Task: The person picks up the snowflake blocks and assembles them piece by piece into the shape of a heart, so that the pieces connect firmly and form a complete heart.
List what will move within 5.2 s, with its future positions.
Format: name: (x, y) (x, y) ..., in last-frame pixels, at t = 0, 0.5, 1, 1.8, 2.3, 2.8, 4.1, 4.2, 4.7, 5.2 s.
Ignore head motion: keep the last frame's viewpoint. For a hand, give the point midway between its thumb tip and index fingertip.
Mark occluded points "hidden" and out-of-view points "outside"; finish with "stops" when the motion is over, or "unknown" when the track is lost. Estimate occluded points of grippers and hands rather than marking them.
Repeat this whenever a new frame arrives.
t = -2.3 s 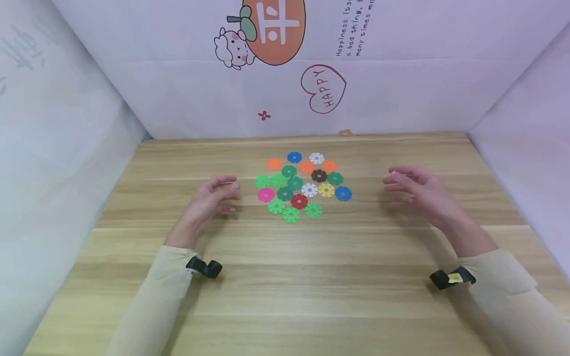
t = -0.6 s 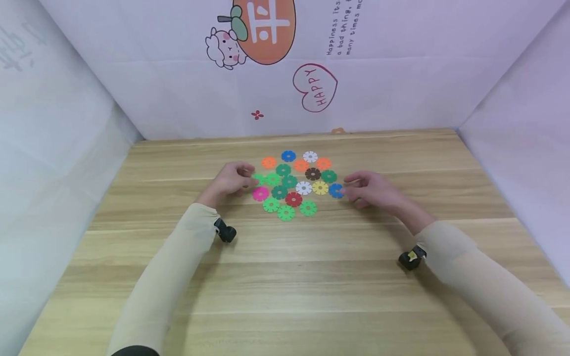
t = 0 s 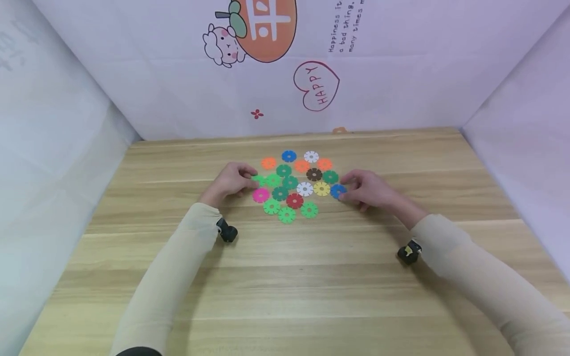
light green snowflake block: (258, 181) (258, 180) (258, 180) (254, 179) (256, 179) (267, 179) (297, 180) stops
blue snowflake block: (338, 192) (338, 190) (338, 191) (339, 192) (340, 191) (338, 188) (312, 188) stops
left hand: (263, 180) (262, 180) (262, 179) (258, 177) (259, 177) (269, 175) (298, 179) stops
right hand: (345, 191) (344, 192) (344, 192) (346, 191) (347, 192) (345, 191) (321, 192) stops

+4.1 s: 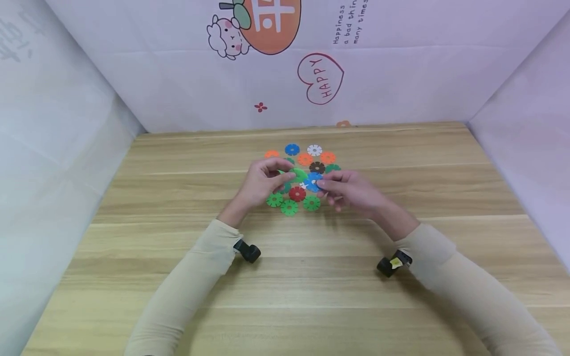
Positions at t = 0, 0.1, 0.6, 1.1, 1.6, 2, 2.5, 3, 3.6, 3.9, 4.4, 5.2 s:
light green snowflake block: (299, 174) (299, 176) (300, 177) (299, 176) (299, 176) (300, 177) (299, 172) (297, 174) (295, 163) (295, 164) (287, 164) (285, 164)
blue snowflake block: (314, 182) (314, 182) (313, 183) (311, 184) (311, 183) (311, 183) (308, 181) (305, 185) (302, 175) (300, 176) (292, 175) (290, 176)
right hand: (323, 186) (323, 186) (323, 187) (320, 188) (320, 187) (319, 186) (317, 187) (319, 188) (313, 178) (312, 179) (318, 181) (333, 180)

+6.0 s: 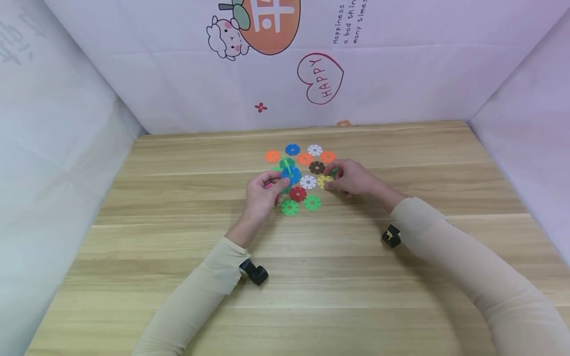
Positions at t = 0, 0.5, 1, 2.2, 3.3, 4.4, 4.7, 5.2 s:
yellow snowflake block: (324, 181) (326, 182) (327, 181) (316, 173) (313, 176) stops
right hand: (330, 181) (332, 181) (334, 182) (328, 177) (323, 173) (319, 172) stops

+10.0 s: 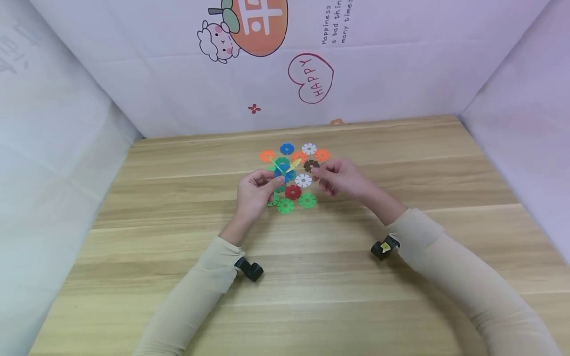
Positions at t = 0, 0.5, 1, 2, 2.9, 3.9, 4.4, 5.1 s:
light green snowflake block: (307, 200) (307, 200) (307, 200) (312, 198) (315, 165) (313, 160) (311, 163) (309, 168)
right hand: (319, 177) (317, 194) (313, 199) (318, 196) (326, 165) (322, 157) (320, 161) (316, 169)

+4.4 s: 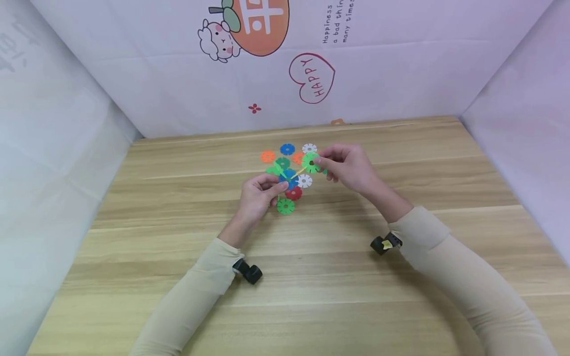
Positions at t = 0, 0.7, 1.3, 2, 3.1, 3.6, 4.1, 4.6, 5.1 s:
light green snowflake block: (280, 171) (278, 175) (277, 176) (277, 176) (283, 215) (275, 215) stops
blue snowflake block: (289, 179) (288, 184) (286, 184) (288, 183) (297, 212) (287, 211) stops
yellow snowflake block: (300, 172) (299, 176) (298, 177) (297, 175) (295, 201) (284, 199) stops
light green snowflake block: (312, 163) (309, 168) (307, 168) (305, 167) (293, 187) (281, 186) stops
right hand: (321, 161) (317, 170) (315, 170) (314, 168) (302, 180) (310, 177) (307, 180) (309, 181) (313, 185)

